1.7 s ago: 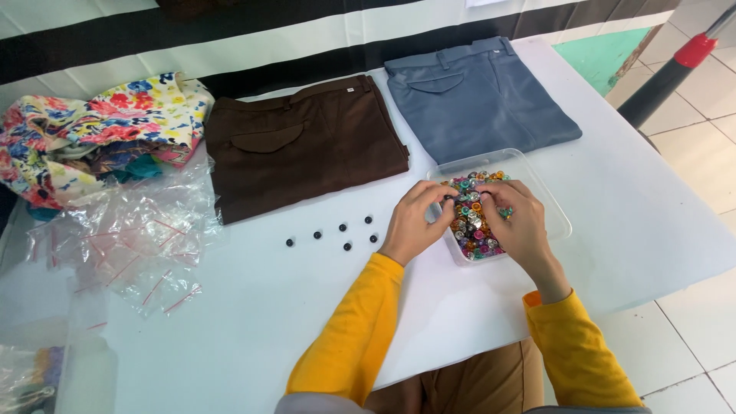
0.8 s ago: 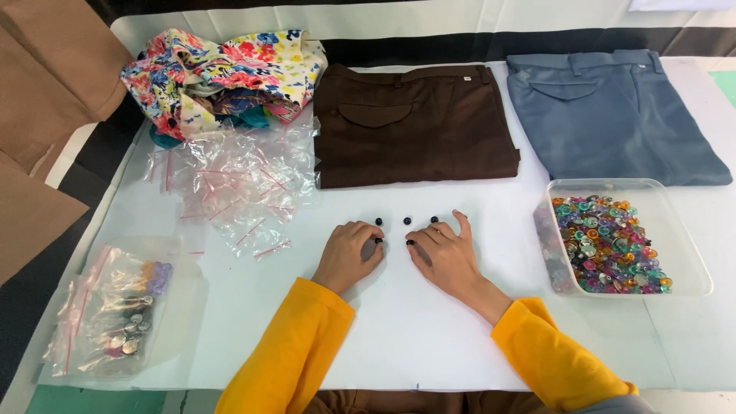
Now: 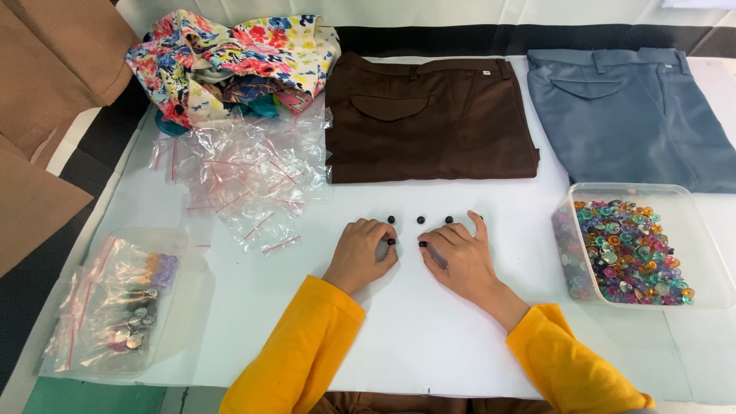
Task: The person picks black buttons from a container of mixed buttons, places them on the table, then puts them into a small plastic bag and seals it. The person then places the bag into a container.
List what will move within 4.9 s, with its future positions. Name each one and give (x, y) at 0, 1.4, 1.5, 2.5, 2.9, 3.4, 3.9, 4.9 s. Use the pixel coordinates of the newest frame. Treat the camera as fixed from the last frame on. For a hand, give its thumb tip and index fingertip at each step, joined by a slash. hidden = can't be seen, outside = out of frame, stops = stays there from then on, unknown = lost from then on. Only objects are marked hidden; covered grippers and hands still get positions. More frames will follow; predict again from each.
left hand: (393, 250)/(392, 239) (605, 264)/(593, 265) (614, 266)/(594, 262) (643, 230)/(635, 227) (656, 232)/(635, 231) (630, 237)/(656, 209) (583, 244)/(583, 251) (462, 242)/(468, 233)
right hand: (424, 245)/(422, 241) (607, 300)/(600, 242) (605, 302)/(603, 260) (661, 250)/(658, 229) (663, 247)/(657, 232) (662, 250)/(656, 217) (602, 248)/(602, 243) (504, 241)/(499, 234)

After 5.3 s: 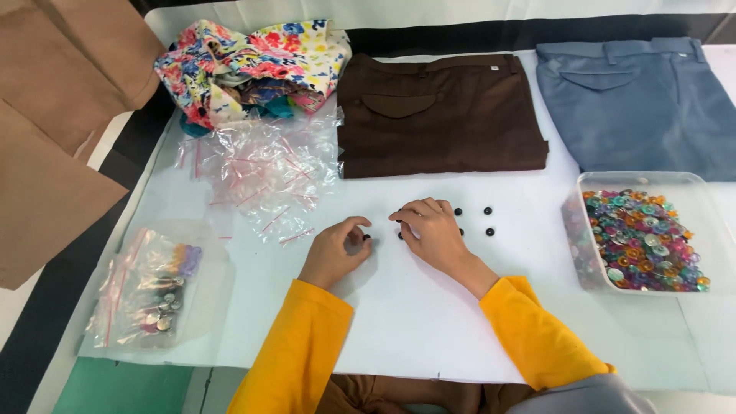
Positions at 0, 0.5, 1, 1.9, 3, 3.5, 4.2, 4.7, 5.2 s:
small clear zip bag: hidden hidden hidden (288, 243) (294, 252) (400, 230) (397, 208) (398, 204) (402, 225)
black button: (438, 219) (377, 211) (374, 215) (377, 209) stops
left hand: (369, 244)/(369, 227) (379, 242)/(381, 236) (378, 242)/(377, 236) (295, 252)/(292, 241) (318, 264)/(305, 253) (409, 237)/(409, 220) (407, 223)/(402, 184) (412, 224)/(405, 178) (421, 241)/(420, 205)
right hand: (405, 222)/(394, 219) (388, 215)/(375, 209) (384, 220)/(372, 210) (316, 255)/(307, 235) (318, 251)/(296, 247) (417, 221)/(411, 223) (422, 215)/(419, 205) (410, 213)/(412, 213) (419, 246)/(408, 226)

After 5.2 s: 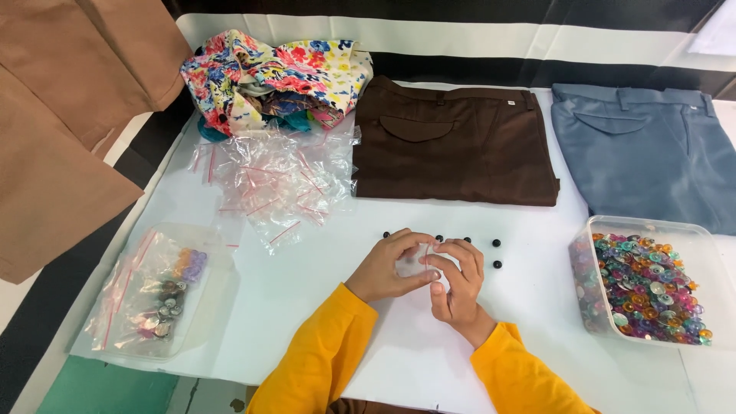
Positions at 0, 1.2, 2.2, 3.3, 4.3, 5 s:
small clear zip bag: (416, 261) (355, 247) (368, 245) (396, 269) (382, 240) (378, 232)
left hand: (434, 279)/(435, 242) (336, 207)/(374, 206) (353, 206)/(394, 213) (405, 243)/(432, 257) (362, 211)/(403, 206) (355, 203)/(393, 200)
right hand: (434, 285)/(422, 262) (404, 257)/(403, 235) (410, 294)/(388, 287) (423, 265)/(413, 245) (454, 242)/(451, 224) (412, 281)/(400, 278)

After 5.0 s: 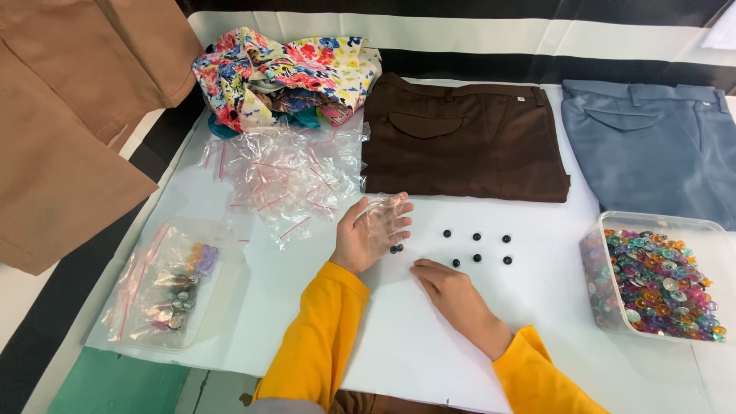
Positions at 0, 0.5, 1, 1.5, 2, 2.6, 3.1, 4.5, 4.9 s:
small clear zip bag: (385, 227) (420, 277) (418, 283) (416, 270) (388, 229) (403, 237) (433, 276) (430, 275) (406, 249)
left hand: (363, 198)/(401, 195) (434, 251)/(457, 267) (430, 257)/(454, 278) (418, 239)/(450, 256) (359, 201)/(397, 192) (383, 207)/(420, 207) (445, 255)/(460, 272) (440, 251)/(451, 278) (381, 215)/(425, 211)
right hand: (420, 276)/(407, 273) (445, 259)/(446, 251) (443, 269)/(436, 261) (446, 277)/(432, 248) (450, 253)/(445, 221) (441, 273)/(431, 268) (455, 267)/(456, 259) (456, 268)/(450, 276) (500, 237)/(501, 230)

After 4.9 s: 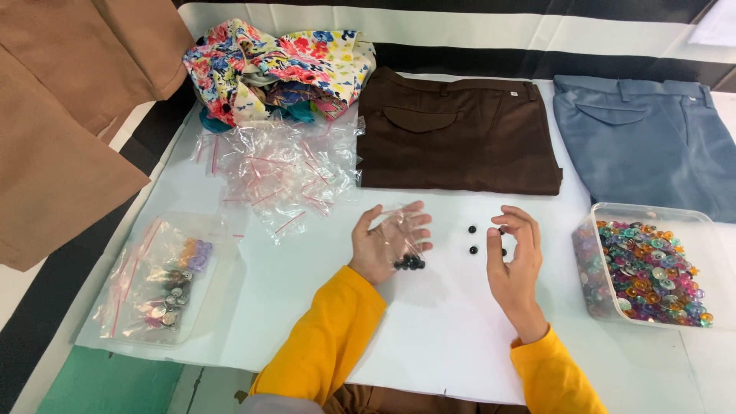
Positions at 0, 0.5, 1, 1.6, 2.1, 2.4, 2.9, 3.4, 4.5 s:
small clear zip bag: (403, 241) (402, 236) (428, 263) (432, 278) (428, 260) (398, 233) (405, 238) (442, 280) (418, 251)
left hand: (377, 208)/(421, 204) (376, 205)/(417, 197) (428, 236)/(460, 241) (446, 255)/(468, 265) (414, 227)/(454, 232) (374, 203)/(410, 196) (387, 207)/(424, 206) (448, 255)/(474, 265) (395, 218)/(438, 215)
right hand: (496, 228)/(497, 222) (462, 259)/(446, 235) (481, 238)/(479, 233) (456, 257)/(457, 254) (461, 260)/(462, 239) (489, 239)/(500, 210) (466, 258)/(450, 244) (478, 254)/(470, 251) (436, 270)/(433, 259)

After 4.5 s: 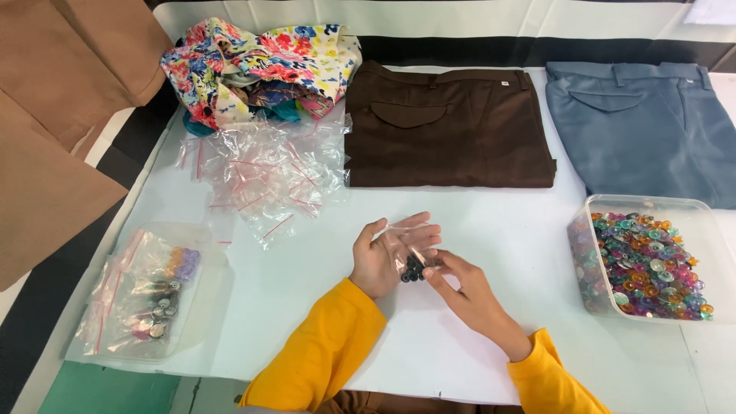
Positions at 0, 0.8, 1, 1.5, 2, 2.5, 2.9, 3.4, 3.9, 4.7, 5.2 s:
small clear zip bag: (408, 253) (451, 237) (453, 238) (452, 241) (458, 250) (458, 247) (459, 240) (457, 239) (452, 236) (443, 242) (449, 248)
left hand: (382, 220)/(428, 214) (438, 256)/(440, 246) (438, 255)/(442, 248) (437, 256)/(440, 249) (442, 262)/(446, 254) (442, 257)/(446, 251) (442, 254)/(443, 247) (442, 260)/(442, 243) (440, 258)/(440, 242) (447, 264)/(446, 254) (442, 249)/(447, 246)
right hand: (427, 272)/(423, 261) (455, 241)/(450, 238) (452, 241)/(448, 240) (444, 257)/(443, 238) (446, 262)/(446, 244) (447, 264)/(445, 243) (454, 258)/(451, 235) (445, 269)/(449, 231) (462, 252)/(459, 229) (460, 246)/(452, 244) (449, 255)/(448, 246)

